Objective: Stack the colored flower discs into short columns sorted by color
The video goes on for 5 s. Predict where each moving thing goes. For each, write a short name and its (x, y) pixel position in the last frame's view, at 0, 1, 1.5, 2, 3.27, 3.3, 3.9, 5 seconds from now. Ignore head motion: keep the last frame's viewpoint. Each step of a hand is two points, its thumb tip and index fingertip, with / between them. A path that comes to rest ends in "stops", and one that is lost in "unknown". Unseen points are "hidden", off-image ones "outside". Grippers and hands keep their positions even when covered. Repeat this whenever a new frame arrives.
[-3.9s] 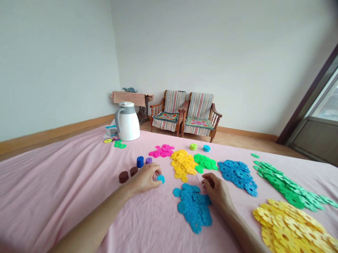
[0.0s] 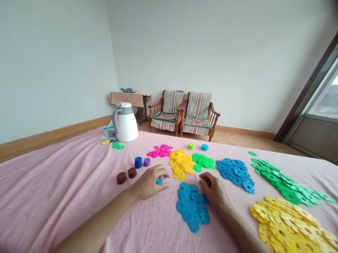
light blue flower disc: hidden (178, 208) (160, 174) (159, 177) (160, 179) (160, 179) hidden hidden
light blue flower disc: hidden hidden hidden hidden (183, 200) (183, 199) (163, 172) (160, 179)
left hand: (170, 187)/(170, 181) (178, 220)/(181, 207) (160, 179)/(163, 174) (159, 181)/(161, 178) (181, 201)/(189, 199) (180, 201)/(188, 199) (160, 177)/(164, 172) (188, 207)/(183, 196)

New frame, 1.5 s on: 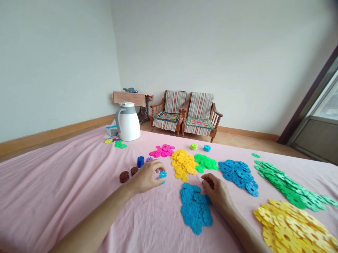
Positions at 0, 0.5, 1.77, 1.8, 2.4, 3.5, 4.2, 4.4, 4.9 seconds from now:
light blue flower disc: hidden hidden (186, 200) (186, 199) (165, 172) (162, 179) (162, 179) hidden hidden
light blue flower disc: hidden hidden hidden hidden hidden hidden (162, 170) (161, 173) (162, 178)
left hand: (163, 179)/(165, 174) (162, 181)/(164, 178) (183, 201)/(192, 200) (183, 201)/(191, 199) (163, 176)/(166, 172) (190, 207)/(185, 196) (161, 174)/(165, 170) (161, 177)/(163, 173) (163, 181)/(167, 174)

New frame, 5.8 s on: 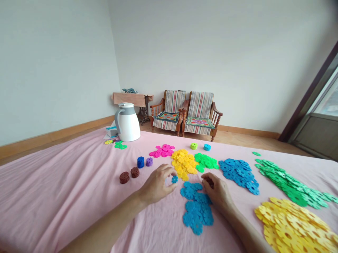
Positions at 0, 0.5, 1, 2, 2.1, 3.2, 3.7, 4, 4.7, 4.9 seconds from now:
light blue flower disc: (174, 180) (163, 176) (163, 177) (163, 177) (163, 177) hidden hidden hidden hidden hidden
light blue flower disc: hidden hidden hidden (187, 206) (187, 206) (176, 180) (178, 180) (178, 181) (173, 178) (160, 167)
left hand: (176, 184)/(177, 179) (164, 181)/(165, 176) (170, 181)/(171, 174) (190, 214)/(194, 205) (190, 215)/(194, 205) (178, 185)/(179, 178) (179, 185)/(180, 179) (178, 187)/(180, 178) (172, 183)/(174, 174) (162, 172)/(162, 165)
right hand: (205, 182)/(201, 179) (205, 182)/(201, 179) (206, 182)/(202, 179) (207, 181)/(202, 179) (207, 182)/(202, 179) (208, 178)/(203, 174) (205, 178)/(200, 176) (206, 174)/(201, 177) (205, 175)/(200, 177) (203, 176)/(199, 178)

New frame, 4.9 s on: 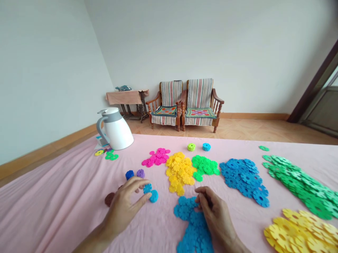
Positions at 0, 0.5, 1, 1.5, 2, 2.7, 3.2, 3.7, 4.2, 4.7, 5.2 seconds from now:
light blue flower disc: (147, 188) (152, 194) (153, 195) (153, 195) hidden hidden hidden hidden hidden hidden hidden
light blue flower disc: hidden hidden hidden (183, 216) (158, 192) (153, 195) (152, 194) hidden hidden hidden hidden
light blue flower disc: hidden hidden hidden hidden hidden hidden hidden (172, 201) (152, 194) stops
left hand: (149, 194)/(149, 184) (155, 200)/(155, 193) (156, 201)/(159, 187) (187, 227)/(190, 214) (159, 199)/(161, 192) (153, 200)/(156, 191) (179, 211)/(189, 203) (173, 209)/(175, 199) (151, 198)/(153, 193) (159, 202)/(162, 194) (185, 229)/(186, 212)

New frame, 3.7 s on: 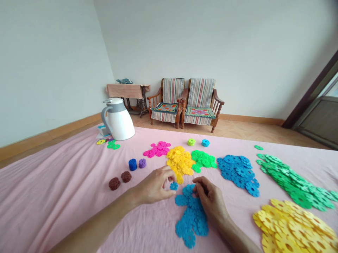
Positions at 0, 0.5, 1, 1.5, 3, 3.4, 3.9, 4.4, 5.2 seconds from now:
light blue flower disc: (174, 186) (155, 179) (155, 180) (155, 180) (155, 180) (155, 180) (155, 180) (155, 180) hidden
light blue flower disc: hidden hidden hidden hidden hidden (193, 188) (186, 194) (184, 201) (154, 176)
left hand: (173, 192)/(175, 184) (153, 183)/(155, 179) (161, 186)/(164, 180) (183, 210)/(185, 197) (182, 205)/(187, 193) (195, 195)/(198, 188) (184, 196)/(189, 196) (185, 212)/(186, 202) (154, 181)/(157, 174)
right hand: (197, 183)/(193, 183) (196, 184)/(193, 183) (197, 183)/(194, 182) (202, 178)/(199, 179) (201, 180)/(198, 180) (210, 177)/(208, 175) (209, 178)/(206, 177) (207, 177)/(205, 177) (206, 178)/(203, 178)

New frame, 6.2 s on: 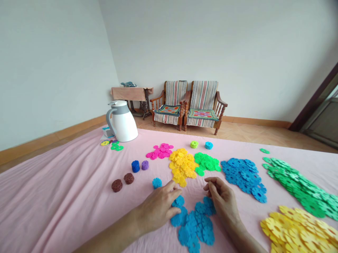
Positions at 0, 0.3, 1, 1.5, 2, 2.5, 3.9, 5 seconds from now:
light blue flower disc: hidden hidden (178, 204) (177, 204) (156, 180) (157, 182) stops
left hand: (181, 210)/(186, 200) (180, 210)/(185, 203) (184, 218)/(188, 203) (175, 212)/(183, 205) (155, 185)/(158, 180) (155, 191)/(164, 181) (157, 190)/(164, 183) (159, 188)/(160, 187)

